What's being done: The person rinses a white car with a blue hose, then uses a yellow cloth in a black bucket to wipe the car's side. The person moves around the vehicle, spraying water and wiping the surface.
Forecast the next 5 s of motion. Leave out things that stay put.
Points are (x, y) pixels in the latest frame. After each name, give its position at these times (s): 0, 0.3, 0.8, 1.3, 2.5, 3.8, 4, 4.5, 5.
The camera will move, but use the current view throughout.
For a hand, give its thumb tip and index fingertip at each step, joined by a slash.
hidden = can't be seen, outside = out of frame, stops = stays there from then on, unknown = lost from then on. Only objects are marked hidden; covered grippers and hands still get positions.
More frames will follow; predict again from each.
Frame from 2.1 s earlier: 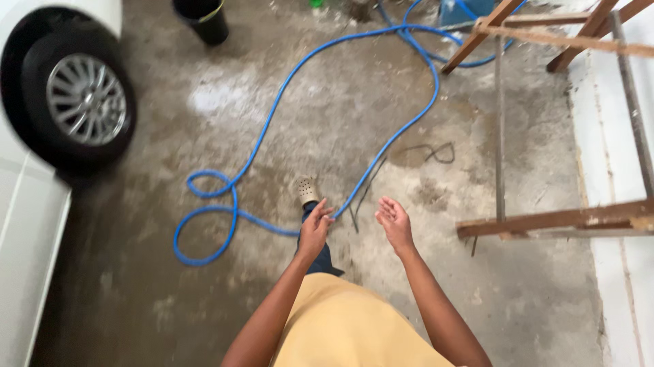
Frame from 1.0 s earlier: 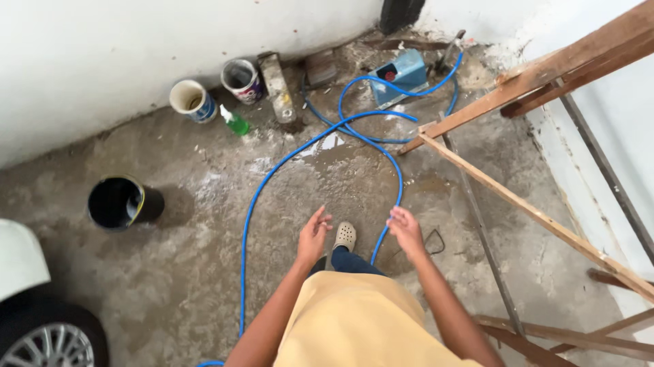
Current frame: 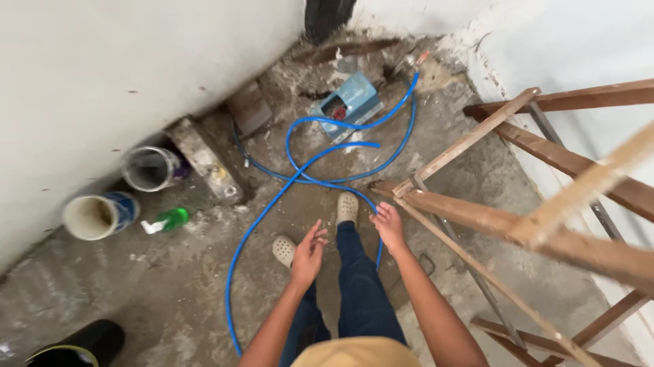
blue garden hose: (288, 185) (288, 185) (288, 185) (288, 185) (288, 185) (288, 185) (283, 211) (265, 211) (235, 252)
left hand: (319, 244)/(318, 223) (328, 205)/(325, 187) (371, 141)/(363, 128) (400, 98)/(394, 83) (380, 120)/(374, 106) (315, 216)/(307, 205) (306, 231)/(296, 221) (291, 256)/(280, 245) (270, 264)/(268, 259)
right hand: (371, 215)/(380, 202) (382, 156)/(395, 151) (415, 91)/(427, 73) (417, 83)/(420, 62) (420, 74)/(427, 71) (307, 177)/(313, 170) (307, 166)/(310, 165) (290, 158)/(291, 158) (274, 196)/(275, 195)

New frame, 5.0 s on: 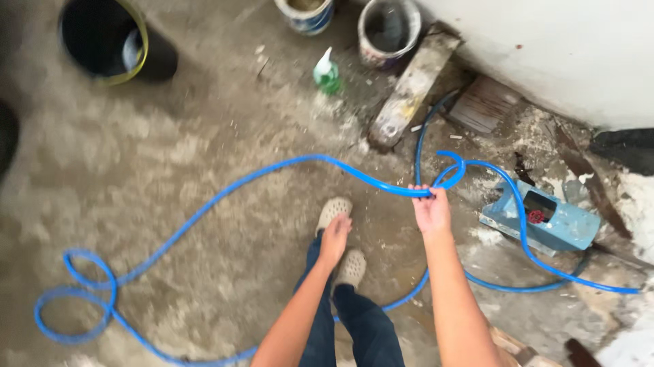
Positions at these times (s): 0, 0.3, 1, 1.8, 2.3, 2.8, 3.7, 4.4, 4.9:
blue garden hose: (317, 158) (316, 170) (274, 252) (213, 335) (156, 329) (189, 280) (304, 252) (275, 254) (303, 223)
left hand: (346, 218)/(346, 209) (328, 207)/(346, 206) (232, 253)/(238, 258) outside outside outside/(0, 254) (244, 230)/(249, 234) (135, 191)/(147, 179) (251, 158)/(251, 158)
right hand: (432, 187)/(431, 187) (409, 207)/(404, 208) (320, 214)/(322, 227) (185, 192)/(196, 208) (186, 217)/(194, 230) (210, 191)/(218, 203) (339, 90)/(353, 106) (340, 156)/(344, 159) (269, 258)/(274, 262)

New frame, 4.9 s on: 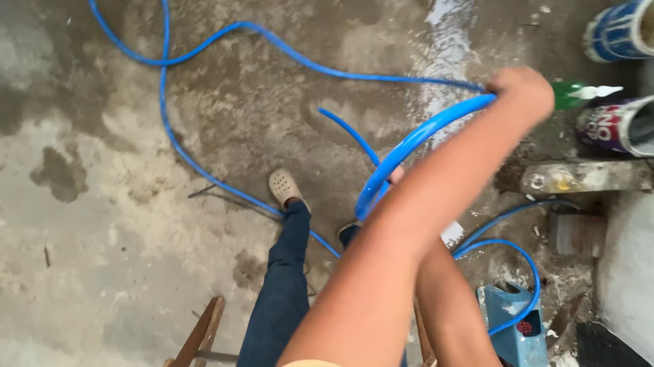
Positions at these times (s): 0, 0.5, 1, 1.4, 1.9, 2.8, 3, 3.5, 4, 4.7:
blue garden hose: (393, 161) (348, 163) (291, 142) (248, 132) (204, 110) (17, 18) outside outside outside outside
left hand: (511, 92)/(508, 92) (404, 90)/(405, 97) (269, 59)/(274, 61) (200, 74)/(213, 90) (144, 58)/(159, 64) (21, 21)/(50, 26) outside/(19, 9) outside outside outside
right hand: (375, 161)/(376, 167) (265, 144)/(265, 149) (237, 127)/(230, 136) (242, 129)/(234, 136) (237, 108)/(217, 121) outside outside outside outside outside

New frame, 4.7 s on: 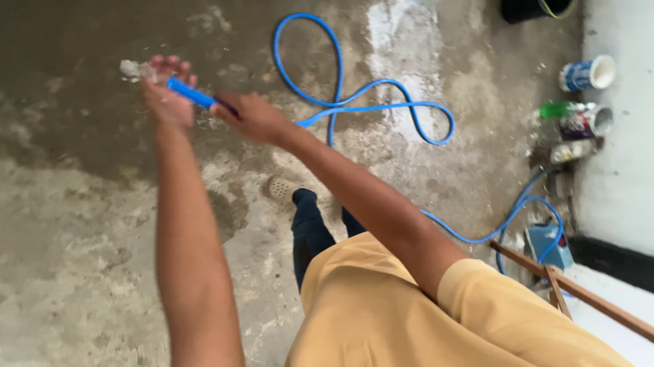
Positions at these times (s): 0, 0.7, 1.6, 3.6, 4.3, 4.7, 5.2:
blue garden hose: (342, 110) (298, 101) (286, 72) (207, 49) outside outside outside
left hand: (148, 65)/(162, 60) (266, 81)/(286, 90) (110, 53)/(151, 56) unknown
right hand: (215, 109)/(217, 103) outside/(178, 14) (200, 56)/(201, 63) (181, 69)/(172, 60) (121, 64)/(123, 64) outside outside

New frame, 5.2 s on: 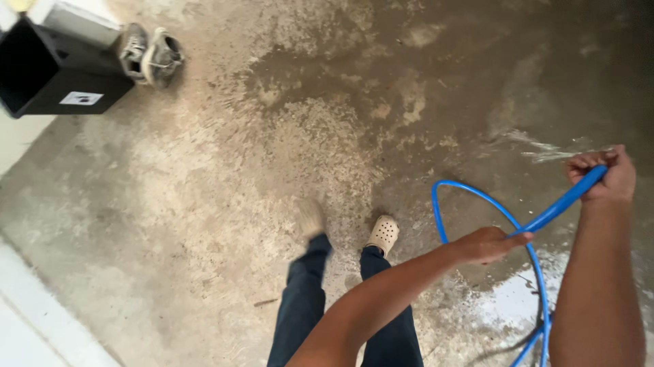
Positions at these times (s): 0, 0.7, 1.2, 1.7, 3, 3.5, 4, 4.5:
blue garden hose: (523, 230) (467, 201) (459, 115) outside outside (451, 96) (512, 156) (536, 222)
left hand: (530, 237)/(498, 261) (461, 204)/(428, 227) (455, 121)/(427, 156) (517, 22)/(482, 50) (331, 93)/(317, 100) (392, 148)/(383, 151) (432, 171)/(422, 172) (432, 177)/(422, 181)
right hand: (627, 139)/(611, 156) (618, 114)/(604, 127) (578, 9)/(531, 23) outside outside outside outside outside

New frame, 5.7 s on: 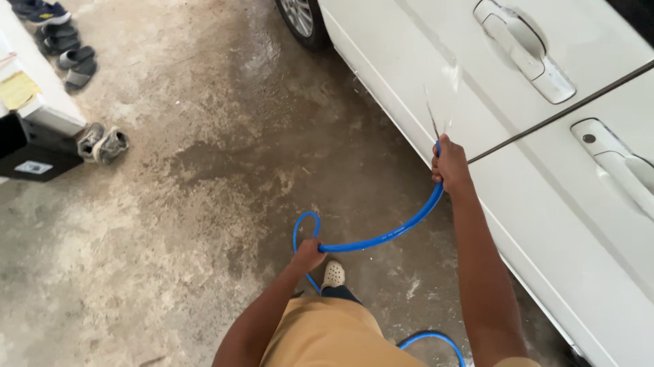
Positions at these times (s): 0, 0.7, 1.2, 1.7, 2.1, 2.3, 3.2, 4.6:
blue garden hose: (378, 241) (387, 251) (394, 286) (407, 275) (408, 269) (407, 244) (394, 201) (390, 228)
left hand: (327, 246)/(323, 246) (335, 256)/(331, 255) (343, 286)/(339, 282) (358, 279)/(354, 278) (357, 278)/(355, 275) (361, 265)/(359, 262) (344, 234)/(340, 233) (338, 244)/(334, 246)
right hand: (445, 133)/(437, 153) (475, 150)/(466, 170) (471, 202)/(466, 213) (486, 167)/(478, 185) (468, 173)/(464, 188) (469, 130)/(464, 149) (449, 81)/(443, 100) (452, 145)/(447, 156)

